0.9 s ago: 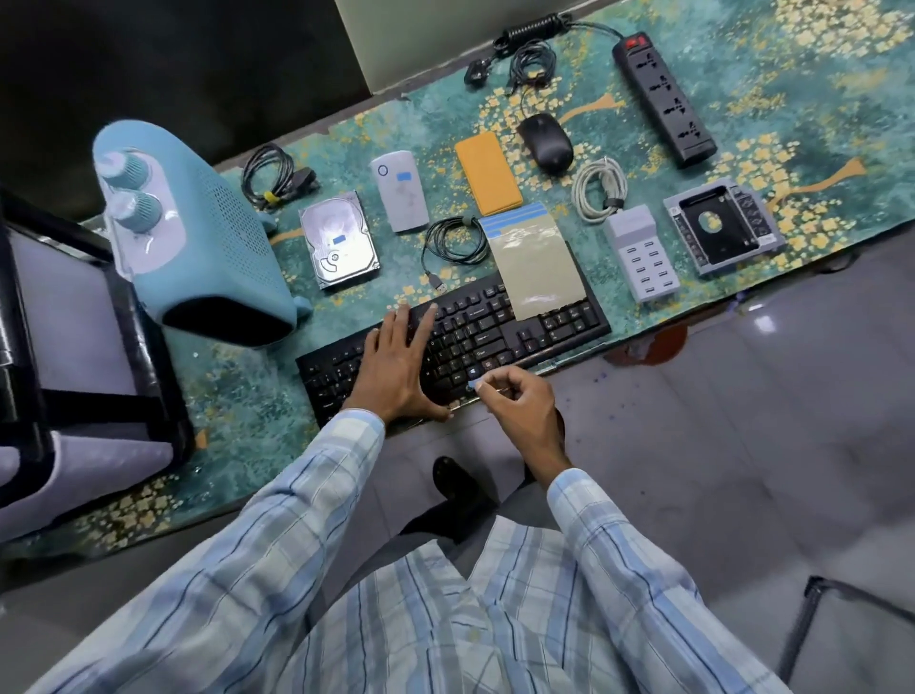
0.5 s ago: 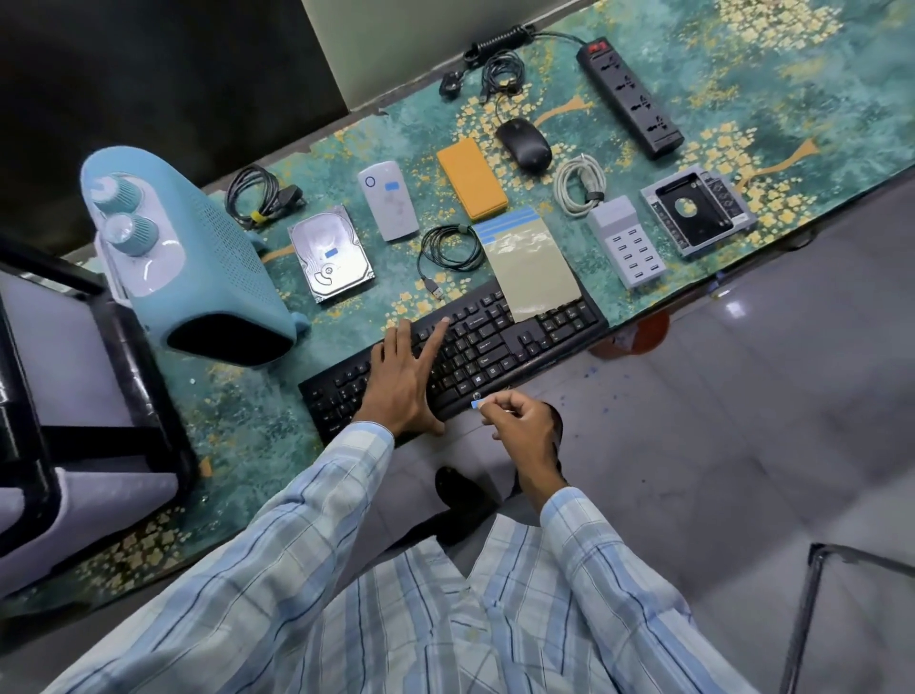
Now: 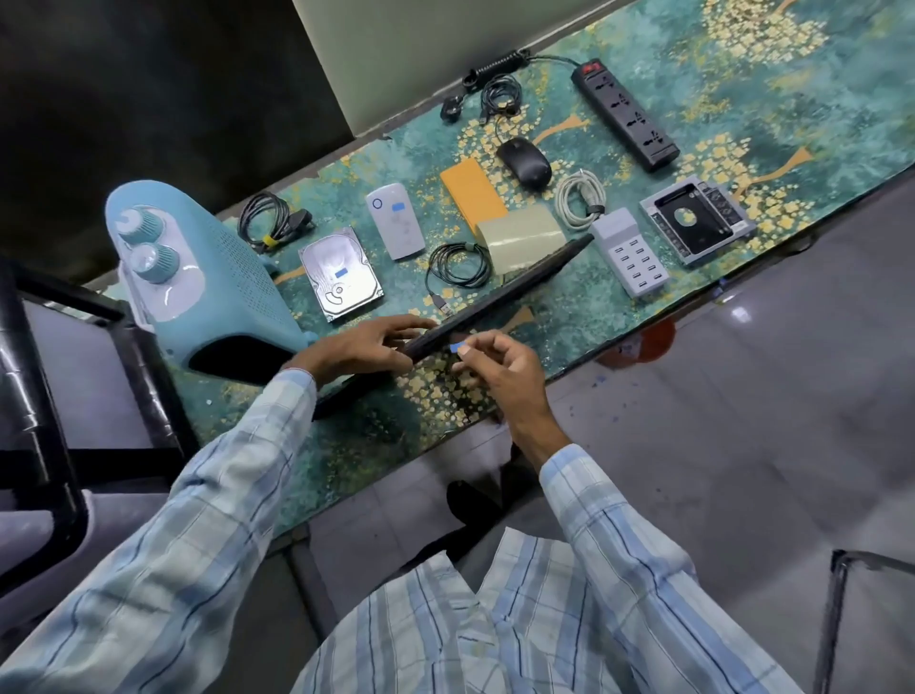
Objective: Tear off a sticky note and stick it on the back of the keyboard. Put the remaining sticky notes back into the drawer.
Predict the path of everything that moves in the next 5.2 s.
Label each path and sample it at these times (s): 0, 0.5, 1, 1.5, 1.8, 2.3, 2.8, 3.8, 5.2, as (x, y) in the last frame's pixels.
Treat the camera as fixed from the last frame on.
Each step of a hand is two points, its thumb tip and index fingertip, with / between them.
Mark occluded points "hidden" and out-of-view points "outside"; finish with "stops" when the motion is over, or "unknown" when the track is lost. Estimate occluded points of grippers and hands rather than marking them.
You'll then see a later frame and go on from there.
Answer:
black keyboard: (450, 326) (432, 295) (424, 307) (426, 326) (426, 327) (427, 328) (428, 329) (480, 364) (474, 360)
small blue sticky note: (456, 348) (426, 312) (412, 312) (414, 325) (410, 324) (407, 325) (406, 326) hidden hidden
left hand: (411, 370)/(440, 331) (365, 312)/(379, 286) (376, 330)/(390, 302) (377, 341)/(390, 324) (374, 340)/(386, 320) (373, 340)/(383, 322) (375, 341)/(384, 321) (447, 441)/(429, 349) (480, 231)/(464, 216)
right hand: (464, 349)/(464, 352) (433, 313)/(432, 318) (418, 312)/(418, 316) (419, 327)/(415, 330) (416, 325)/(413, 329) (409, 324)/(409, 330) (411, 318)/(432, 335) (524, 361)/(500, 376) (542, 269)/(529, 281)

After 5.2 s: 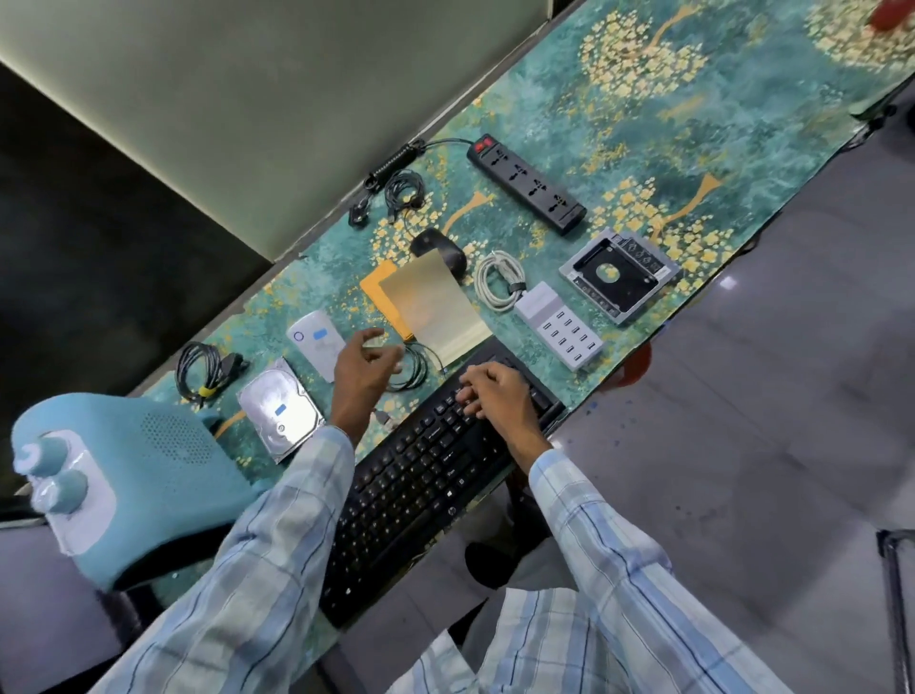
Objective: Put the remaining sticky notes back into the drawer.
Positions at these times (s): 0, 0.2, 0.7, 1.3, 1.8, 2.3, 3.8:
pale yellow sheet of blue sticky notes: (435, 306) (435, 306) (438, 334) (369, 445) (238, 641) outside outside
left hand: (400, 348)/(385, 332) (396, 307)/(367, 291) (396, 320)/(410, 316) (333, 473)/(322, 474) outside/(177, 687) outside outside
right hand: (472, 370)/(463, 384) (481, 349)/(471, 361) (483, 303)/(467, 327) (377, 430)/(375, 421) (245, 645)/(237, 631) outside outside

